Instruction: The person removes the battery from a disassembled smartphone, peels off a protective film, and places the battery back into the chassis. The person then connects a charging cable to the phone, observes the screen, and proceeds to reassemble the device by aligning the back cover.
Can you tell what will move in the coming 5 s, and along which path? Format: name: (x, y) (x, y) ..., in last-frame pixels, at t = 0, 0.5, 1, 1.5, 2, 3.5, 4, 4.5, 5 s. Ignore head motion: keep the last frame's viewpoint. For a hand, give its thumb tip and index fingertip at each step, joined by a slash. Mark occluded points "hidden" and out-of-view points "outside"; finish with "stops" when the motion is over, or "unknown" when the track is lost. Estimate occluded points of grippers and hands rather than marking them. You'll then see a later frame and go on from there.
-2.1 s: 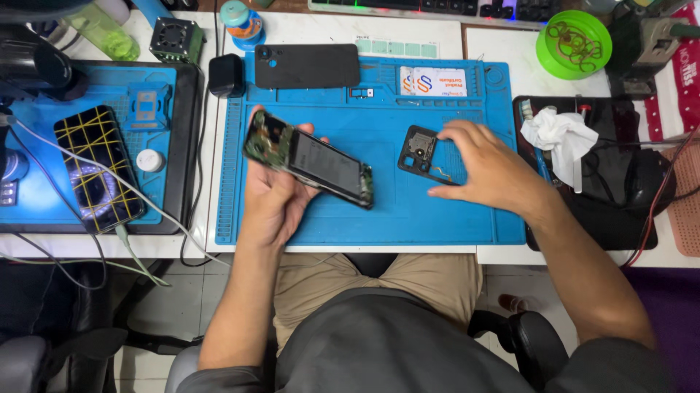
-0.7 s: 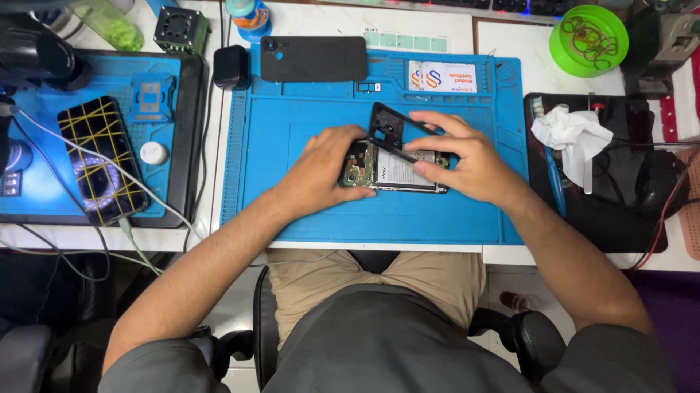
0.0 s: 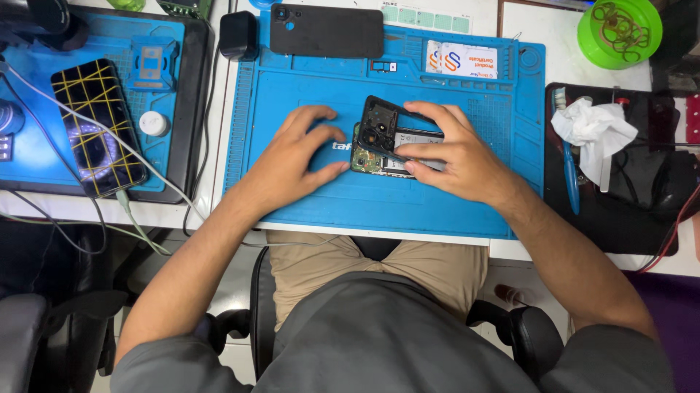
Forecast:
black plastic phone midframe: (402, 133) (391, 134) (391, 141) (393, 141) (391, 142) (390, 146) stops
left hand: (345, 171)/(340, 139) (355, 195)/(358, 157) (358, 196)/(359, 163) (358, 195)/(356, 167) (361, 197)/(368, 169) stops
right hand: (408, 171)/(399, 154) (398, 172)/(387, 156) (399, 177)/(388, 161) (406, 184)/(392, 169) stops

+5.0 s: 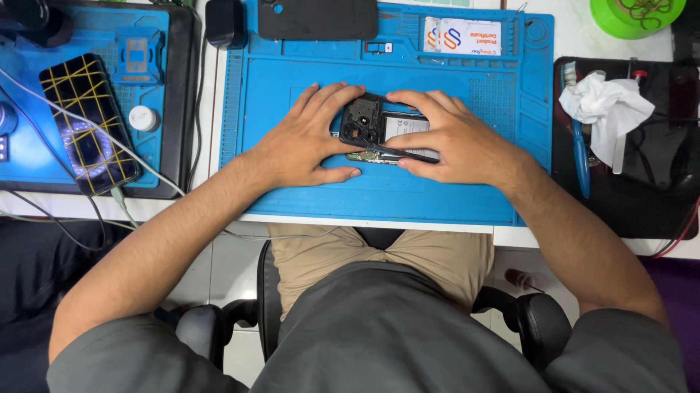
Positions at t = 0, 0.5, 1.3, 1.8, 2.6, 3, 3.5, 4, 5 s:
black plastic phone midframe: (388, 128) (387, 129) (386, 131) (395, 127) (404, 143) (403, 125) (391, 136) (388, 147) (389, 139)
left hand: (354, 177)/(366, 152) (354, 177)/(367, 148) (356, 177)/(371, 150) (343, 170)/(344, 150) (362, 176)/(380, 102) (358, 156)/(369, 85) (351, 167)/(365, 96) (351, 180)/(366, 110) (348, 168)/(352, 86)
right hand: (403, 171)/(390, 153) (403, 171)/(390, 153) (404, 173)/(390, 154) (408, 173)/(398, 117) (455, 184)/(449, 114) (456, 158)/(458, 97) (401, 182)/(387, 138) (401, 166)/(399, 151) (377, 144)/(381, 138)

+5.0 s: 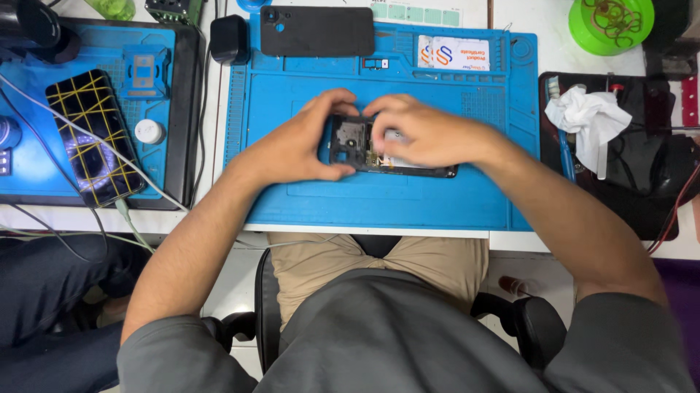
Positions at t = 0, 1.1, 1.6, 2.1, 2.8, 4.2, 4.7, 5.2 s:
opened smartphone chassis: (394, 158) (403, 154) (404, 154) (404, 156) (402, 116) (404, 127) (398, 128) (399, 126)
black plastic phone midframe: (388, 147) (410, 45) stops
phone battery: (405, 162) (405, 162) (405, 162) (405, 162) (417, 128) (417, 126) (410, 129) (410, 130)
left hand: (349, 175)/(352, 96) (346, 171)/(358, 113) (349, 183)/(361, 119) (352, 186)/(362, 118) (395, 100)/(405, 57) (390, 100)/(411, 101) (387, 100)/(401, 107) (391, 103)/(403, 104)
right hand: (377, 152)/(380, 146) (382, 147)/(376, 142) (385, 146)/(378, 142) (382, 148)/(376, 139) (421, 179)/(424, 133) (417, 180)/(412, 172) (415, 170)/(414, 165) (414, 176)/(422, 175)

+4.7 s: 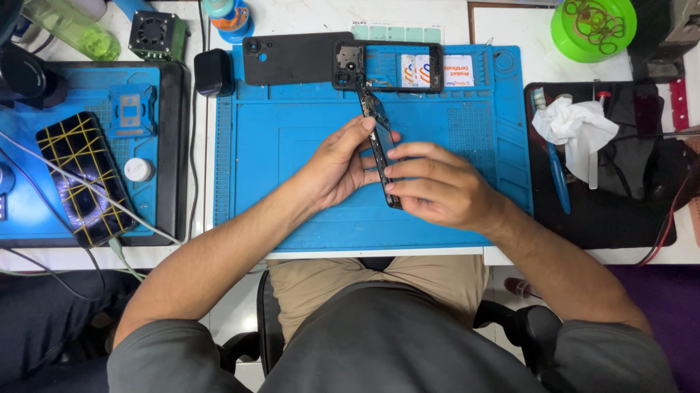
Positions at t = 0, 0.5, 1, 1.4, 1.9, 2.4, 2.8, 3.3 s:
opened smartphone chassis: (378, 147) (379, 145) (381, 146) (383, 150) (384, 147) (388, 146) (376, 138) (344, 158)
phone battery: (386, 151) (387, 151) (388, 154) (391, 159) (397, 161) (400, 152) (450, 126) (486, 94)
left hand: (366, 120)/(382, 124) (370, 123)/(383, 123) (373, 123)/(384, 123) (379, 133)/(389, 122) (386, 146)/(379, 95) (389, 152)/(377, 89) (375, 149)/(354, 72) (332, 191)/(309, 118)
right hand: (396, 189)/(393, 186) (397, 195)/(403, 194) (400, 189)/(409, 192) (405, 203)/(404, 198) (406, 186)/(412, 140) (407, 181)/(405, 129) (449, 132)/(452, 99) (482, 125)/(486, 64)

